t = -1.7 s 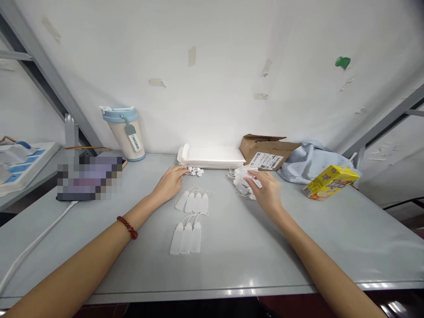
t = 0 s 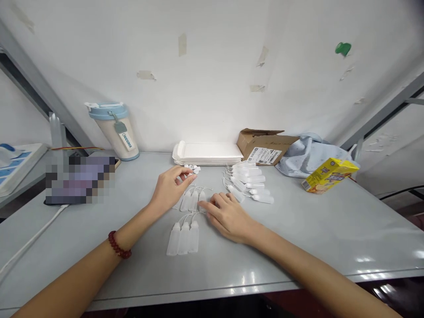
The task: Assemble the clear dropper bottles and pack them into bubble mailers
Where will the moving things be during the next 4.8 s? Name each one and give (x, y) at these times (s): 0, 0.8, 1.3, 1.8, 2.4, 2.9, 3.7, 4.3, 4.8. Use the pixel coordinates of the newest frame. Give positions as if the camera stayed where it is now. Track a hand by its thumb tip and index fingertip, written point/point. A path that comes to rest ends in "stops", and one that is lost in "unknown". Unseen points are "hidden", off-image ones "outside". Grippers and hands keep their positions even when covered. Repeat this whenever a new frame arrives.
clear dropper bottle: (202, 201) (218, 190) (217, 203) (222, 201) (223, 201) (219, 198) (219, 198) (220, 199) (220, 201)
small white bottle cap: (192, 175) (201, 186) (209, 191) (211, 195) (212, 195) (209, 193) (210, 195) (212, 197) (213, 199)
left hand: (195, 175)/(194, 175) (206, 186)/(201, 185) (210, 192)/(215, 194) (212, 198)/(215, 199) (215, 200)/(216, 199) (213, 193)/(210, 200) (213, 197)/(216, 201) (214, 193)/(205, 212) (217, 201)/(216, 207)
right hand: (210, 214)/(200, 206) (218, 205)/(213, 206) (226, 211)/(225, 216) (228, 199)/(228, 201) (227, 197)/(226, 194) (221, 199)/(219, 196) (224, 195)/(223, 196) (220, 205)/(216, 196) (225, 194)/(226, 208)

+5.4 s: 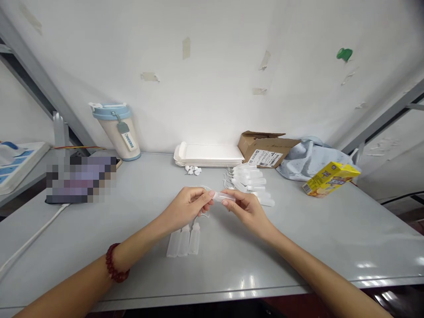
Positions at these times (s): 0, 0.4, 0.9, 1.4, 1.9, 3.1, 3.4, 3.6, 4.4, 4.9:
clear dropper bottle: (222, 198) (221, 200) (243, 179) (243, 182) hidden hidden hidden hidden hidden hidden
clear dropper bottle: (194, 239) (194, 239) (194, 239) (194, 239) (194, 239) (217, 200) (215, 202) (214, 205) (215, 204) (222, 204)
small white bottle cap: (214, 195) (214, 198) (235, 176) (235, 180) hidden hidden hidden hidden hidden hidden
small white bottle cap: hidden hidden hidden hidden hidden (200, 188) (208, 195) stops
left hand: (215, 193)/(212, 209) (217, 198)/(214, 210) (189, 178)/(196, 178) (189, 176)/(196, 173) (192, 178)/(198, 176) (203, 184)/(203, 187) (211, 193)/(213, 195) (212, 195)/(213, 201) (212, 196)/(201, 211) (214, 200)/(213, 199)
right hand: (223, 201)/(216, 198) (225, 197)/(220, 207) (247, 173)/(247, 190) (240, 184)/(237, 178) (219, 213)/(213, 201) (216, 218)/(211, 215) (221, 221)/(213, 223) (223, 220)/(215, 224) (224, 203)/(222, 213) (227, 199)/(226, 204)

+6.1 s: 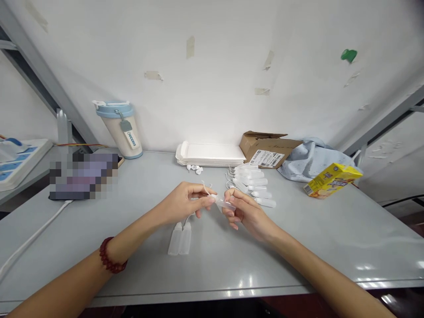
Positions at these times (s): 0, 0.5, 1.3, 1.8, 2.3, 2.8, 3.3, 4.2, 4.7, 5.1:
clear dropper bottle: (225, 204) (223, 203) (225, 203) (228, 200) (224, 203) (225, 204) (229, 204) (227, 202) (224, 188) (227, 189)
clear dropper bottle: (238, 193) (238, 193) (238, 193) (238, 193) (238, 193) (238, 193) (238, 193) (238, 193) (238, 193) (217, 200)
small white bottle cap: (213, 198) (214, 197) (216, 198) (216, 198) hidden hidden hidden (219, 199) (216, 184) (220, 188)
left hand: (216, 199)/(217, 203) (216, 196)/(207, 212) (218, 198)/(213, 209) (218, 195)/(212, 213) (218, 200)/(213, 217) (219, 201)/(210, 219) (223, 201)/(214, 217) (218, 202)/(216, 203) (191, 176)/(196, 177) (199, 178)/(202, 177)
right hand: (229, 197)/(228, 203) (224, 203)/(225, 199) (226, 203)/(220, 202) (226, 205)/(223, 196) (228, 201)/(225, 205) (229, 198)/(227, 204) (229, 206)/(223, 203) (230, 194)/(239, 210) (232, 196)/(223, 195) (220, 204)/(221, 195)

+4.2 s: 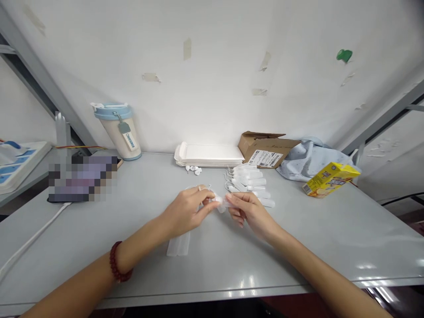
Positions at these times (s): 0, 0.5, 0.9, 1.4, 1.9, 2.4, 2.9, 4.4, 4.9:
clear dropper bottle: (225, 202) (222, 188) (226, 189) (237, 189) hidden hidden hidden hidden hidden
clear dropper bottle: (184, 244) (184, 244) (184, 244) (184, 244) (184, 244) (183, 241) (194, 233) (216, 205) (222, 204)
clear dropper bottle: hidden (218, 203) (215, 200) (226, 199) (230, 194) (228, 200) (228, 200) hidden hidden
small white bottle cap: (218, 200) (215, 185) (219, 188) hidden hidden hidden hidden hidden hidden
small white bottle cap: hidden hidden hidden hidden (191, 180) (187, 179) (189, 179) (211, 195) (213, 201)
left hand: (216, 203)/(215, 204) (190, 177)/(195, 178) (197, 179)/(201, 178) (199, 177)/(202, 179) (189, 178)/(196, 181) (187, 178)/(191, 177) (190, 181)/(191, 178) (212, 194)/(212, 199) (216, 199)/(212, 208)
right hand: (228, 194)/(238, 211) (230, 196)/(222, 195) (219, 205)/(220, 196) (227, 201)/(232, 204) (235, 199)/(236, 198) (195, 266)/(182, 245) (196, 264)/(194, 245) (226, 207)/(224, 210) (230, 197)/(229, 201)

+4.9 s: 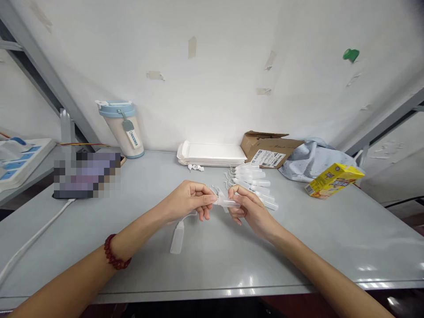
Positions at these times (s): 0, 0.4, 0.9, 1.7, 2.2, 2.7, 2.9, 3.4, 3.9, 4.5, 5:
left hand: (219, 198)/(215, 207) (219, 198)/(218, 197) (218, 194)/(216, 201) (220, 199)/(218, 197) (219, 193)/(215, 206) (218, 198)/(220, 200) (218, 194)/(214, 208) (219, 195)/(214, 209) (220, 199)/(222, 201) (222, 199)/(214, 218) (222, 202)/(218, 213)
right hand: (233, 196)/(232, 200) (232, 193)/(231, 199) (231, 195)/(228, 198) (232, 192)/(229, 196) (231, 193)/(229, 196) (231, 191)/(230, 197) (231, 192)/(229, 198) (228, 202)/(220, 198) (230, 197)/(222, 203) (231, 201)/(224, 209) (233, 194)/(229, 207)

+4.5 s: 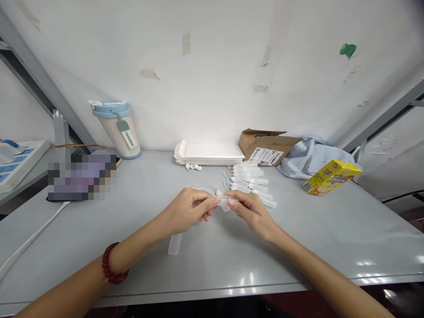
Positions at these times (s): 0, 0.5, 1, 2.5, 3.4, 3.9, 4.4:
clear dropper bottle: (225, 201) (224, 200) (237, 184) hidden hidden hidden hidden
clear dropper bottle: hidden hidden (200, 197) (200, 194) (210, 190) (219, 183) (221, 183)
small white bottle cap: (215, 197) (217, 199) (230, 182) hidden hidden hidden hidden
left hand: (219, 198)/(212, 218) (219, 202)/(216, 212) (186, 175)/(193, 166) (182, 176)/(193, 168) (181, 175)/(193, 171) (182, 173)/(195, 170) (187, 175)/(198, 175)
right hand: (228, 200)/(222, 208) (230, 193)/(227, 207) (234, 187)/(234, 189) (201, 228)/(195, 205) (212, 209)/(207, 198) (228, 191)/(220, 188) (230, 187)/(226, 186)

